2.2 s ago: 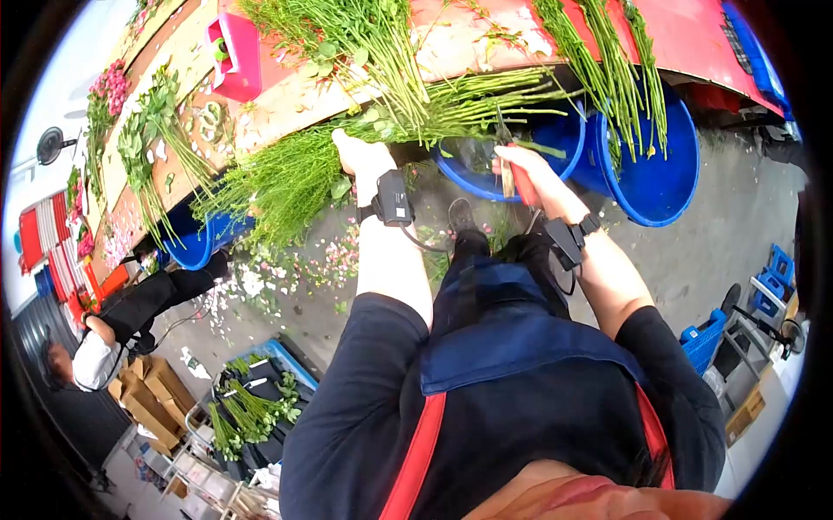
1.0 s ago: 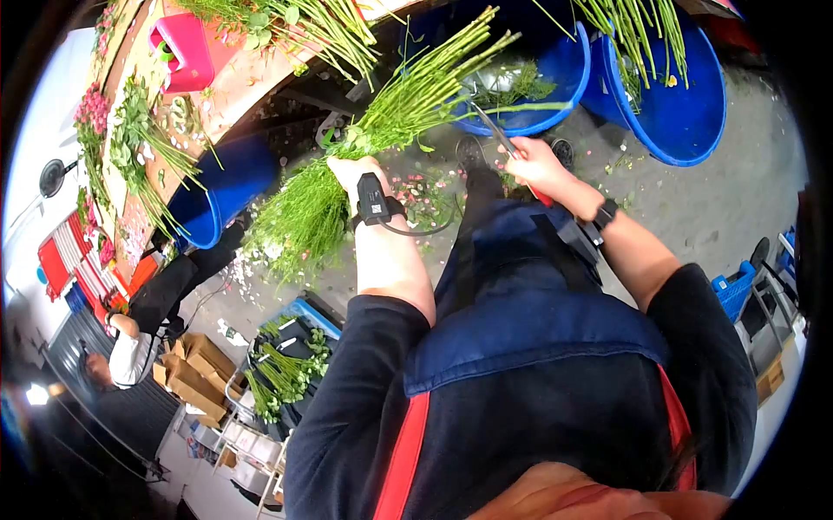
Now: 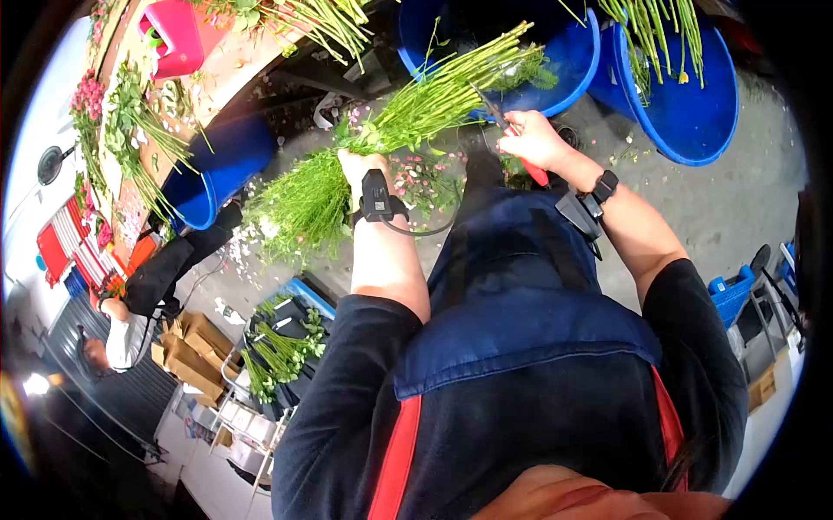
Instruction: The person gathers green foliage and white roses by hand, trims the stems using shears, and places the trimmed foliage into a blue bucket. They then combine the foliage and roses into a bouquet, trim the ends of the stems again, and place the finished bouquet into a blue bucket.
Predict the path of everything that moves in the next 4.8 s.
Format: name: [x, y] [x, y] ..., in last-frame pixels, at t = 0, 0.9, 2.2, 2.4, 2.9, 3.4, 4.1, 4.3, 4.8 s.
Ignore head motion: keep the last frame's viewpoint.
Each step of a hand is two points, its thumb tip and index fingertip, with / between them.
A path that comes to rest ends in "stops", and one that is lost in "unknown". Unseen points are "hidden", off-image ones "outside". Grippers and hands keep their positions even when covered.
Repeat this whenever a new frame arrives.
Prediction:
bouquet of green foliage and white roses: [361, 149] [354, 165] [364, 177] [362, 178] [363, 179] [362, 176] [365, 179] [362, 180] [340, 195]
left hand: [338, 141]/[349, 124] [336, 156]/[342, 142] [347, 177]/[365, 161] [346, 176]/[362, 160] [342, 180]/[363, 162] [349, 174]/[367, 160] [351, 176]/[367, 167] [349, 171]/[364, 165] [321, 188]/[331, 174]
right hand: [500, 140]/[506, 138] [492, 146]/[499, 140] [492, 153]/[495, 144] [494, 157]/[486, 120] [499, 153]/[494, 126] [488, 147]/[480, 125] [497, 147]/[485, 133] [500, 150]/[487, 114] [493, 167]/[487, 144]

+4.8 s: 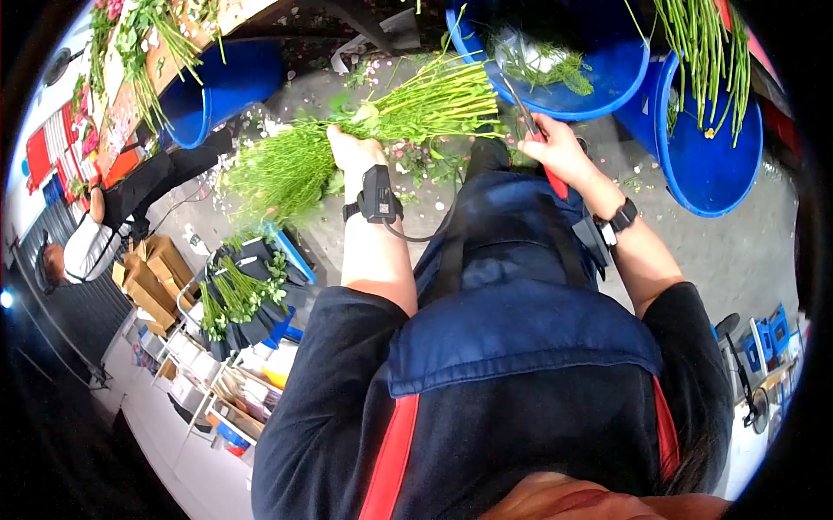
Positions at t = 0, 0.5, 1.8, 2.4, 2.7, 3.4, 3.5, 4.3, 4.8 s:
red-handled pruning shears: [532, 129] [490, 148] [437, 118] outside stops
bouquet of green foliage and white roses: [346, 134] [264, 173] [240, 177] [198, 164] [206, 74] hidden hidden hidden hidden
left hand: [328, 122]/[342, 111] [248, 160]/[259, 147] [261, 174]/[225, 164] [189, 160]/[191, 138] [190, 59]/[211, 41] unknown
right hand: [519, 145]/[517, 122] [466, 164]/[472, 152] [414, 161]/[413, 142] outside outside unknown

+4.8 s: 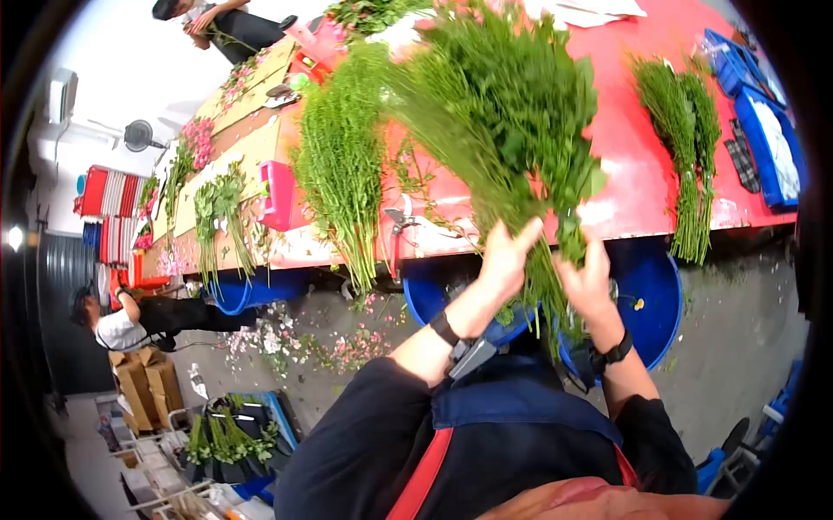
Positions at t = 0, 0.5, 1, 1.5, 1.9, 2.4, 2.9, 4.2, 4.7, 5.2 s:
red-handled pruning shears: [402, 225] [402, 225] [402, 225] [402, 224] [412, 228] [424, 383] [414, 337] [419, 358] [426, 352] [438, 353]
bouquet of green foliage and pink roses: [521, 169] [404, 285] [327, 348] [324, 351] [342, 315] [347, 295] [346, 293] [348, 314] [345, 319] [355, 329]
left hand: [538, 222]/[533, 208] [417, 351]/[433, 315] [344, 370]/[365, 354] [329, 348]/[337, 342] [341, 307]/[346, 308] [342, 283]/[349, 284] [340, 281]/[347, 279] [356, 319]/[349, 306] [352, 328]/[343, 311] [351, 323]/[360, 317]
right hand: [556, 258]/[574, 228] [452, 367]/[463, 346] [387, 394]/[381, 373] [384, 249]/[408, 225] [401, 255]/[412, 226] [413, 401]/[413, 365] [403, 335]/[408, 334] [406, 359]/[411, 356] [417, 359]/[417, 352] [427, 364]/[432, 338]

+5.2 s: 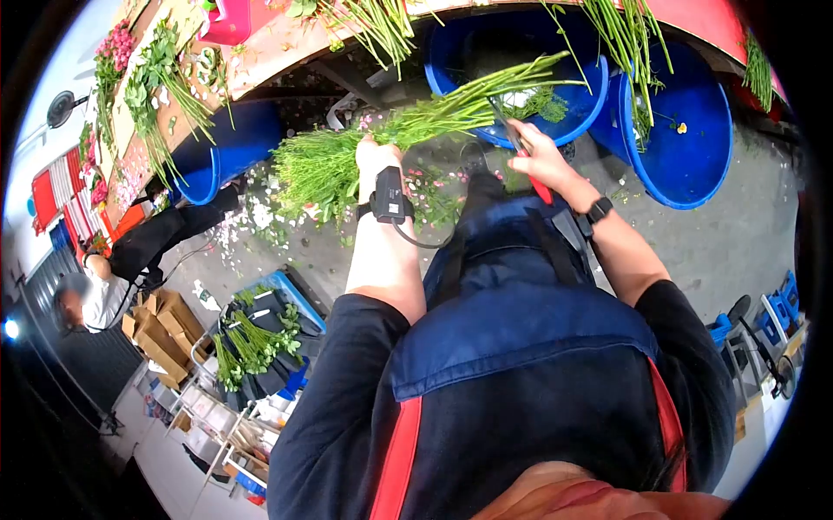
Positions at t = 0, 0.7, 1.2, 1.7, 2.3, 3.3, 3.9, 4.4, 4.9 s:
red-handled pruning shears: [521, 147] [512, 146] [510, 144] [512, 146] [499, 137] [476, 135] outside stops
bouquet of green foliage and pink roses: [375, 143] [376, 157] [373, 155] [374, 156] [369, 163] [362, 175] [301, 159] hidden hidden
bouquet of leafy white roses and foliage: [625, 32] [625, 32] [625, 32] [625, 32] [625, 32] [625, 32] [625, 32] [625, 32] outside
left hand: [369, 135]/[379, 125] [372, 149]/[386, 143] [373, 145]/[390, 140] [374, 148]/[390, 142] [362, 157]/[377, 148] [372, 178]/[360, 168] [297, 147]/[311, 135] outside outside
right hand: [513, 164]/[509, 126] [511, 162]/[507, 133] [504, 153]/[502, 113] [505, 157]/[498, 138] [496, 152]/[486, 137] [464, 153]/[456, 142] outside unknown

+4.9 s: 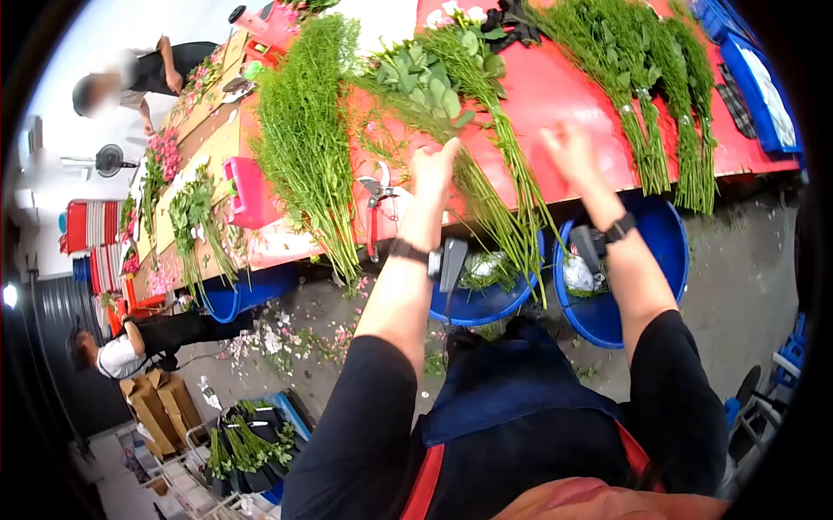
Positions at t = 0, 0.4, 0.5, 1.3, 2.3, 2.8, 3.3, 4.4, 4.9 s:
red-handled pruning shears: [381, 199] [381, 199] [381, 199] hidden [386, 198] [547, 342] [421, 334] [426, 322] [431, 333]
bouquet of leafy white roses and foliage: [462, 136] [467, 126] [465, 125] [349, 314] [322, 309] [323, 290] [338, 282] [339, 308] [334, 321]
left hand: [455, 143]/[448, 153] [448, 122]/[448, 126] [449, 143]/[439, 140] [358, 395]/[370, 360] [325, 304]/[326, 302] [329, 299]/[322, 280] [342, 288]/[332, 273] [350, 314]/[339, 299] [345, 323]/[339, 311]
right hand: [544, 135]/[562, 128] [501, 140]/[505, 140] [516, 159]/[519, 148] [414, 392]/[422, 363] [375, 225]/[392, 213] [522, 371]/[535, 323] [407, 342]/[413, 345] [407, 336]/[416, 327] [422, 349]/[422, 336]

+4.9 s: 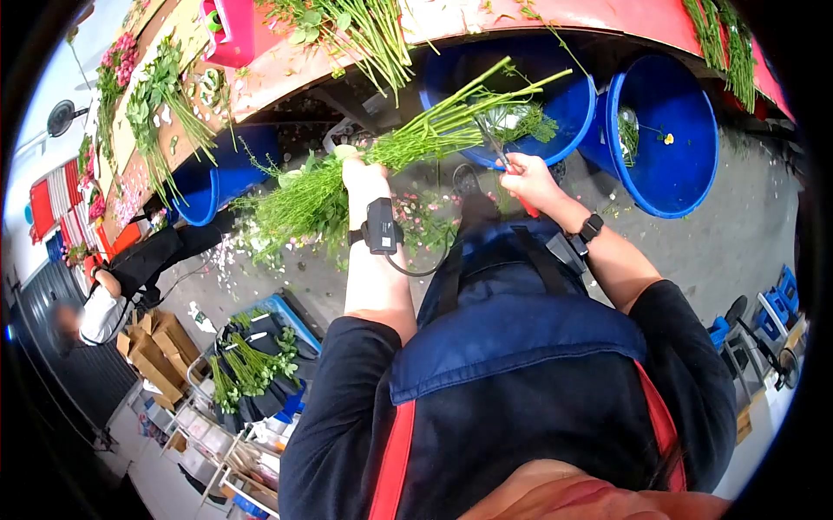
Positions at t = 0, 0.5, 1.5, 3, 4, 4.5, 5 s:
red-handled pruning shears: [505, 162] [500, 157] [500, 164] outside stops
bouquet of leafy white roses and foliage: [358, 166] [361, 170] [359, 178] [297, 163] hidden outside outside
left hand: [378, 164]/[366, 150] [381, 173]/[373, 158] [384, 174]/[375, 160] [306, 139]/[310, 123] [676, 15]/[662, 14] [611, 17]/[589, 19] [559, 49]/[548, 52]
right hand: [501, 181]/[496, 165] [487, 174]/[490, 145] [490, 178]/[487, 161] outside [723, 36]/[733, 39] unknown

